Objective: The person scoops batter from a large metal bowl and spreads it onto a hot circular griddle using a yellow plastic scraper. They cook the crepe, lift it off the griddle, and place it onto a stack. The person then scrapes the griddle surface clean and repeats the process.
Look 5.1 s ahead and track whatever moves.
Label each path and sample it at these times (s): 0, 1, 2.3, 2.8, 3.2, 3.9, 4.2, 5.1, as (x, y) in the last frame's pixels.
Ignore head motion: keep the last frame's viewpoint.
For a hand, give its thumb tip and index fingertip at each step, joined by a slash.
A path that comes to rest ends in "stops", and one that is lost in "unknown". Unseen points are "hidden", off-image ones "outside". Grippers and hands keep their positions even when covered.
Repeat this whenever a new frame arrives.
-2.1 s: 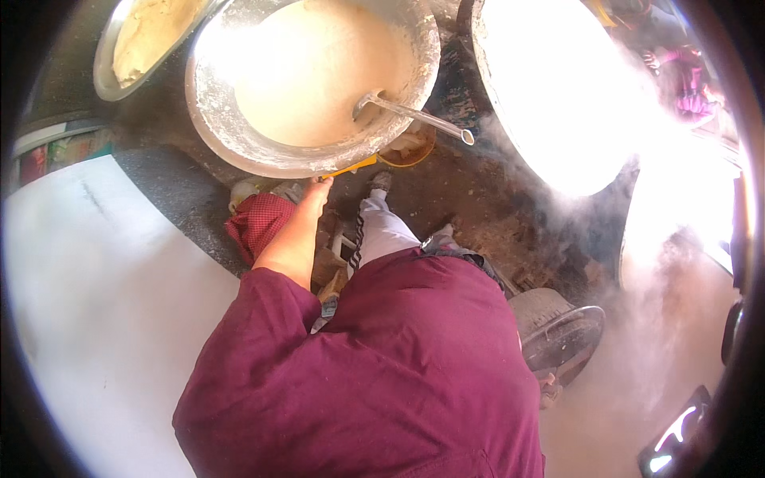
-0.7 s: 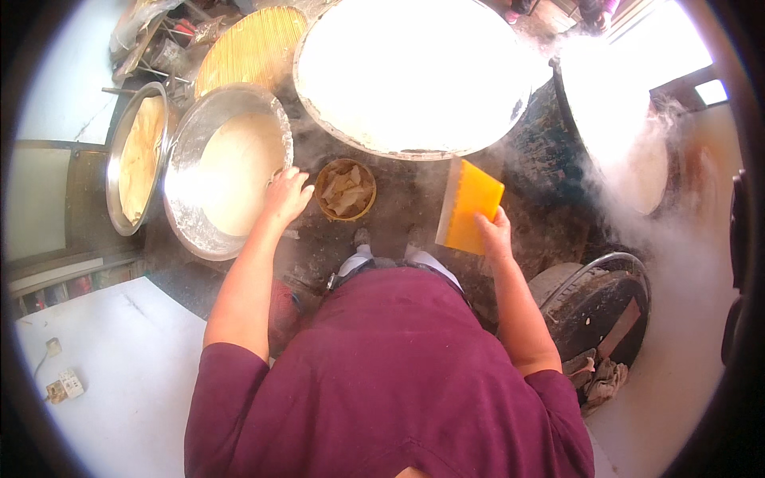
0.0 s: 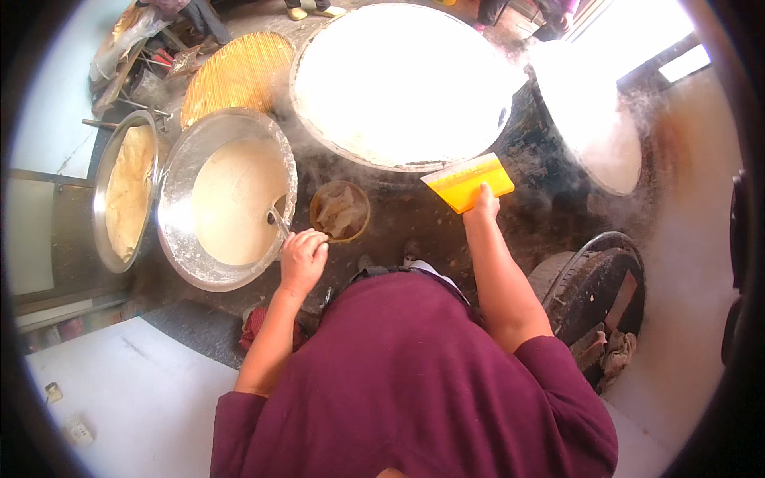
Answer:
yellow plastic scraper: (470, 183) (517, 105) (478, 16) (389, 4) (289, 65) (445, 218) (477, 212) (370, 180)
left hand: (325, 246)/(324, 241) (353, 217)/(355, 213) (377, 268)/(378, 269) (377, 251)/(379, 251) (376, 246)/(375, 244) (338, 258)/(341, 251) (348, 250)/(353, 243) (345, 136)/(353, 117)
right hand: (482, 181)/(486, 180) (519, 99)/(523, 103) (477, 12)/(478, 12) (386, 1)/outside (295, 55)/(281, 52) (421, 238)/(418, 239) (485, 203)/(485, 199) (381, 167)/(383, 164)

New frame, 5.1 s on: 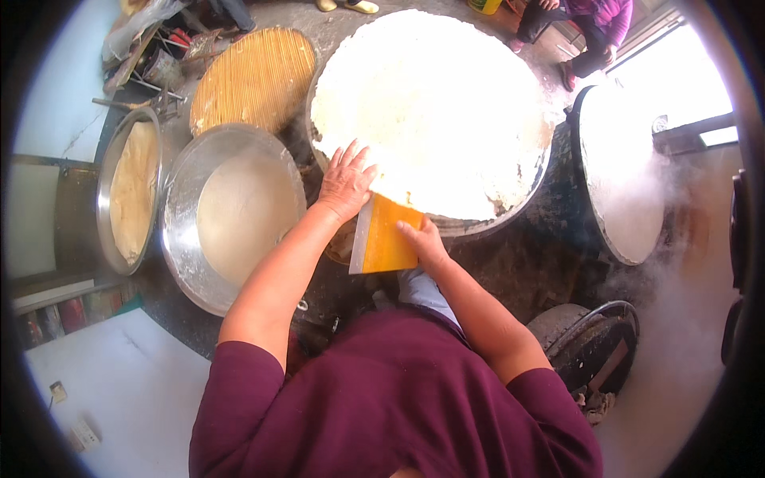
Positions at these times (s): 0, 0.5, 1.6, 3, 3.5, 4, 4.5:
yellow plastic scraper: (386, 234) (402, 232) (465, 147) (458, 101) (529, 144) (406, 205) (386, 275)
large thin crepe: (430, 114) (444, 105) (454, 79) (463, 47) (490, 34) (472, 111) (416, 113)
left hand: (364, 185)/(375, 164) (410, 132)/(402, 137) (390, 73)/(386, 66) outside outside (417, 101)/(418, 87) (389, 112)/(388, 108)
right hand: (399, 224)/(402, 216) (409, 251)/(410, 226) (473, 169)/(463, 150) (460, 107)/(454, 99) (547, 164)/(548, 143) (422, 237)/(416, 213) (390, 301)/(393, 282)

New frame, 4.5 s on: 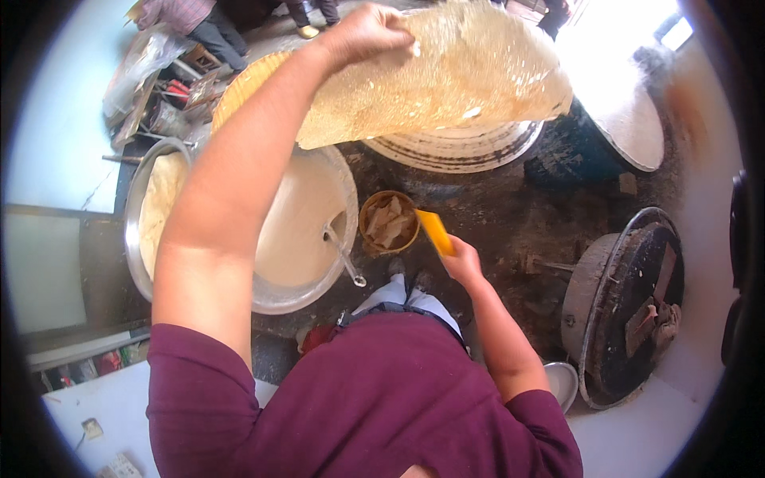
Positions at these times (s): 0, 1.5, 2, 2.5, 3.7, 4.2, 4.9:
yellow plastic scraper: (435, 232) (425, 294) (419, 296) (416, 301) (409, 304) (412, 304) (422, 302)
large thin crepe: (424, 74) (166, 227) (164, 229) (157, 231) (165, 229) stops
left hand: (414, 41)/(411, 44) (175, 270)/(178, 269) (168, 273)/(168, 277) (171, 253)/(157, 261) (183, 221)/(185, 218) (194, 204)/(192, 204) (199, 207)/(200, 207)
right hand: (446, 255)/(443, 238) (429, 306)/(426, 294) (423, 305)/(421, 295) (421, 314)/(420, 302) (414, 314)/(414, 301) (417, 314)/(416, 301) (427, 311)/(424, 300)

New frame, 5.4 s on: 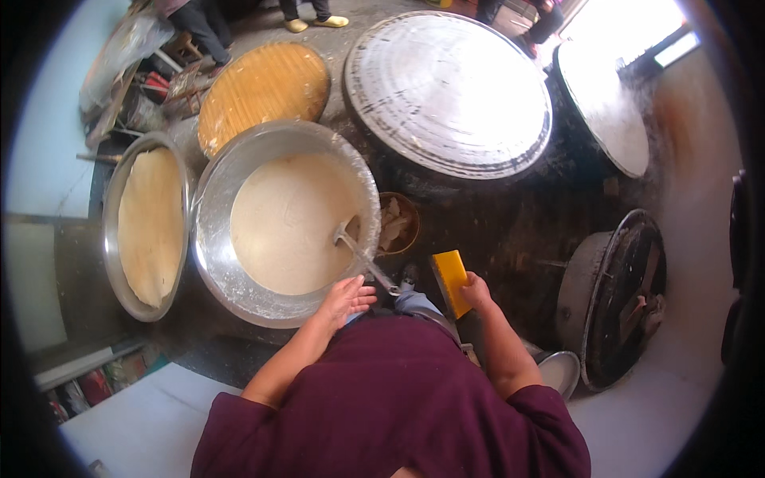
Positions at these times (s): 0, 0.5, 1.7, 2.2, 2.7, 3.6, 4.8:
yellow plastic scraper: (451, 283) (481, 260) (483, 105) (488, 112) (537, 90) (490, 47) (403, 100)
metal ladle: (365, 257) (344, 260) (344, 276) stops
left hand: (358, 278)/(364, 280) (353, 277)/(355, 282) (361, 345)/(364, 343) (380, 358)/(381, 355) (399, 329)/(398, 330) (430, 308)/(429, 310) (446, 310)/(449, 314)
right hand: (460, 289)/(461, 278) (492, 265)/(491, 258) (492, 102)/(498, 90) (498, 114)/(505, 106) (541, 87)/(547, 82) (493, 46)/(497, 37) (410, 91)/(380, 78)

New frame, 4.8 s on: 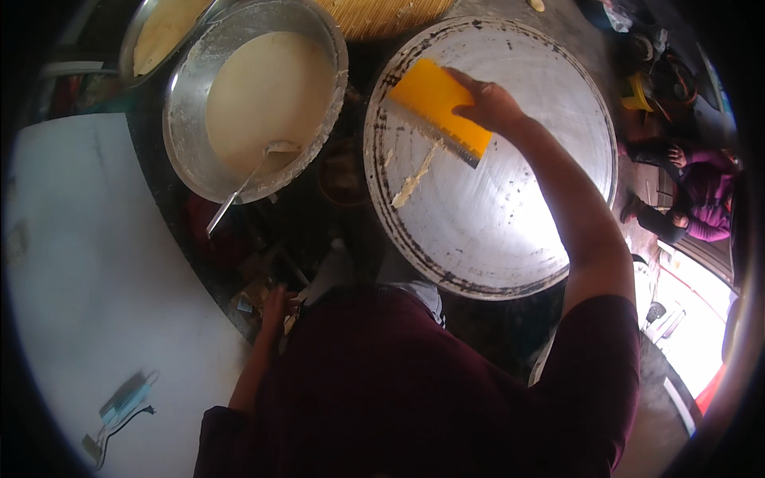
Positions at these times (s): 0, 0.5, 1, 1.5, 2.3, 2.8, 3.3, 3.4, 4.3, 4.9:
yellow plastic scraper: (439, 110) (473, 192) (419, 192) (492, 194) (402, 129) (376, 333) (402, 434) (407, 432) (421, 428) (421, 428)
metal ladle: (244, 185) (244, 185) (244, 185) (244, 185) (252, 162) (259, 163) (274, 146) (277, 142) (259, 170) (258, 175)
gray square wiping pad: hidden hidden hidden hidden hidden hidden (397, 452) (397, 452) (410, 459) (428, 424)
small pink utensil: hidden hidden hidden hidden hidden hidden (410, 456) (410, 456) (410, 466) (374, 467)
left hand: (281, 286)/(288, 288) (252, 265)/(261, 262) (262, 255)/(271, 252) (211, 249)/(220, 244) (226, 191)/(229, 170) (239, 189)/(253, 173) (248, 171)/(258, 156) (246, 169)/(256, 153) (239, 198)/(248, 174) (239, 215)/(249, 192)
right hand: (457, 111)/(448, 68) (488, 203)/(515, 171) (431, 200)/(465, 173) (504, 207)/(522, 196) (413, 153)/(415, 140) (371, 341)/(380, 335) (388, 425)/(402, 429) (397, 420)/(411, 425) (399, 448)/(402, 447) (438, 442)/(441, 435)

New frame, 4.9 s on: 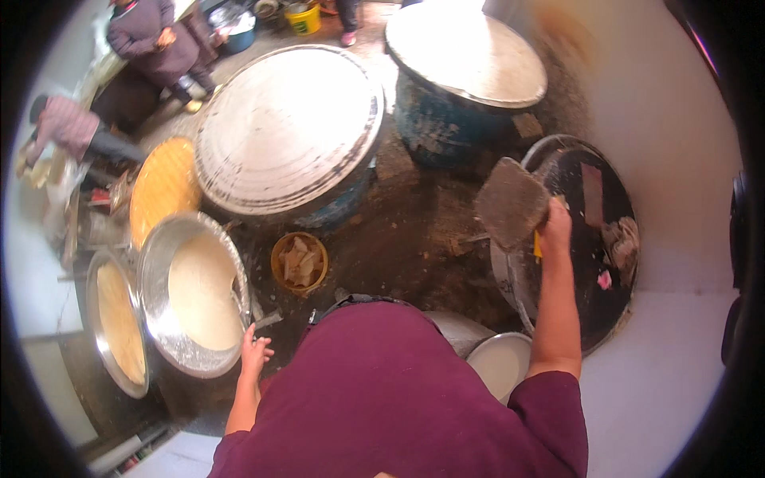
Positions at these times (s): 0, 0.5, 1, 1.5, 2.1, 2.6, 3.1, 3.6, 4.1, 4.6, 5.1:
gray square wiping pad: (512, 203) (328, 143) (332, 150) (304, 73) (335, 75) (329, 159) (265, 89) (290, 179) (367, 69) (229, 99) (249, 194)
left hand: (261, 339)/(252, 324) (266, 351)/(258, 335) (285, 375)/(286, 368) (317, 364)/(319, 363) (318, 352)/(322, 349) (312, 360)/(315, 356) (325, 357)/(327, 357) (326, 378)/(331, 375) (322, 367)/(326, 368) (324, 344)/(327, 345) (301, 364)/(302, 359)
right hand: (555, 199)/(546, 196) (337, 161)/(338, 160) (316, 158)/(324, 136) (293, 83)/(299, 69) (324, 80)/(333, 68) (331, 181)/(325, 159) (253, 98)/(255, 86) (301, 208)/(288, 190) (362, 68)/(376, 58) (215, 111)/(216, 96) (255, 234)/(235, 209)

